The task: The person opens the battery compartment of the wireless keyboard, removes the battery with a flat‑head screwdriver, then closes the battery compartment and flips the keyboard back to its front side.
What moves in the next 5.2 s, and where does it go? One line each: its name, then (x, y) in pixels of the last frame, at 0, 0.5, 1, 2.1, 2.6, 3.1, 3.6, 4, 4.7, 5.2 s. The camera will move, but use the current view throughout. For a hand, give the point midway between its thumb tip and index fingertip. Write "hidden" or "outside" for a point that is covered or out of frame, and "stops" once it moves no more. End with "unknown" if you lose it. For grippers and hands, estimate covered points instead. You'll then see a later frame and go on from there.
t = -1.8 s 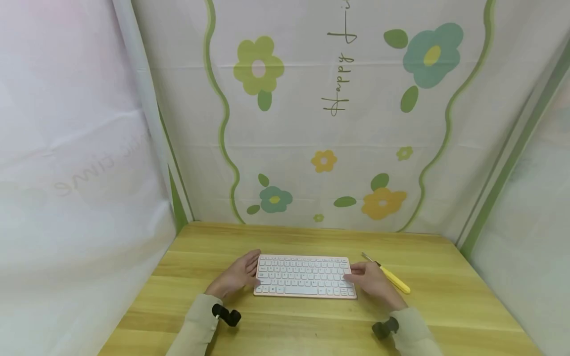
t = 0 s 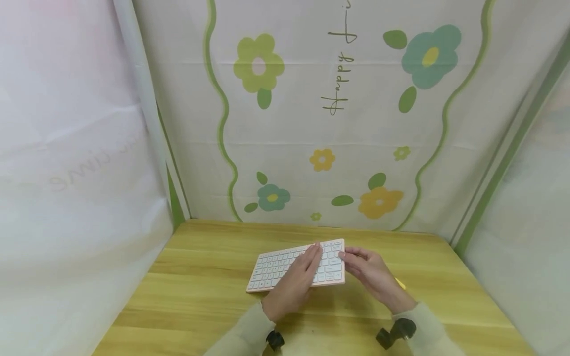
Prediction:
pink and white wireless keyboard: (297, 266) (297, 225) (270, 243) (304, 264) (303, 272) stops
small pink battery cover: hidden hidden (303, 250) (336, 246) (334, 258) stops
left hand: (313, 266) (293, 228) (259, 229) (258, 269) (259, 278) (255, 281) (261, 272) (260, 272) unknown
right hand: (342, 254) (332, 257) (313, 273) (350, 266) (347, 274) (347, 278) (337, 261) stops

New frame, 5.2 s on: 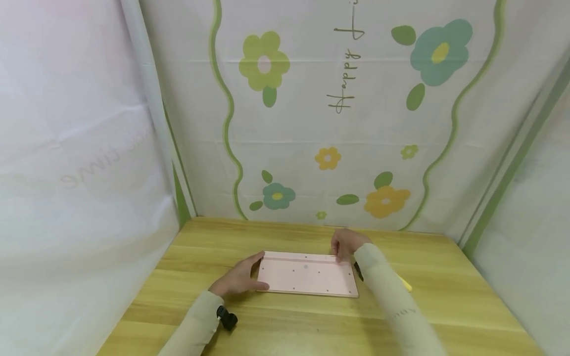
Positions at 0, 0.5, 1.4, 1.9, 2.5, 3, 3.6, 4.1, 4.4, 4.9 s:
yellow-handled screwdriver: (403, 283) (403, 283) (403, 283) (403, 283) (389, 272) (389, 270) (384, 262) (368, 256) (362, 254) (349, 248)
right hand: (338, 262) (341, 252) (345, 244) (377, 256) (389, 274) (386, 275) (381, 267) (364, 262) (361, 262) (355, 252)

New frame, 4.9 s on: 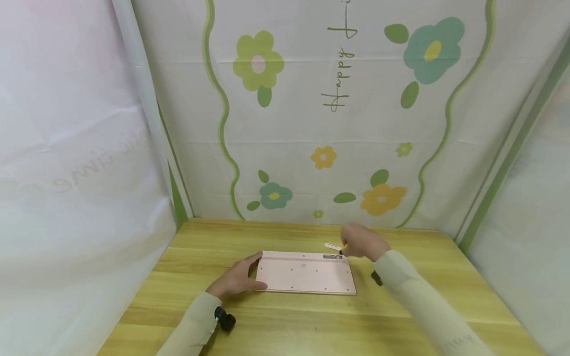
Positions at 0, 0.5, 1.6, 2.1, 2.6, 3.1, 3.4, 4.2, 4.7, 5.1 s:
yellow-handled screwdriver: (346, 246) (348, 247) (385, 255) (384, 264) (385, 266) (389, 272) stops
right hand: (351, 250) (356, 252) (386, 260) (388, 269) (387, 268) (374, 257) (352, 257) (333, 261) stops

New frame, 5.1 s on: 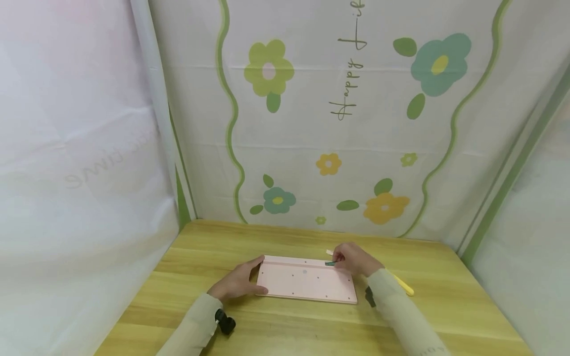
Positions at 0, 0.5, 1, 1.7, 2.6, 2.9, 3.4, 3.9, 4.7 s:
green battery: (331, 263) (320, 251) (311, 251) stops
right hand: (336, 266) (326, 254) (316, 254) (320, 251) (339, 255) (338, 258) (339, 256) (340, 260) (338, 264)

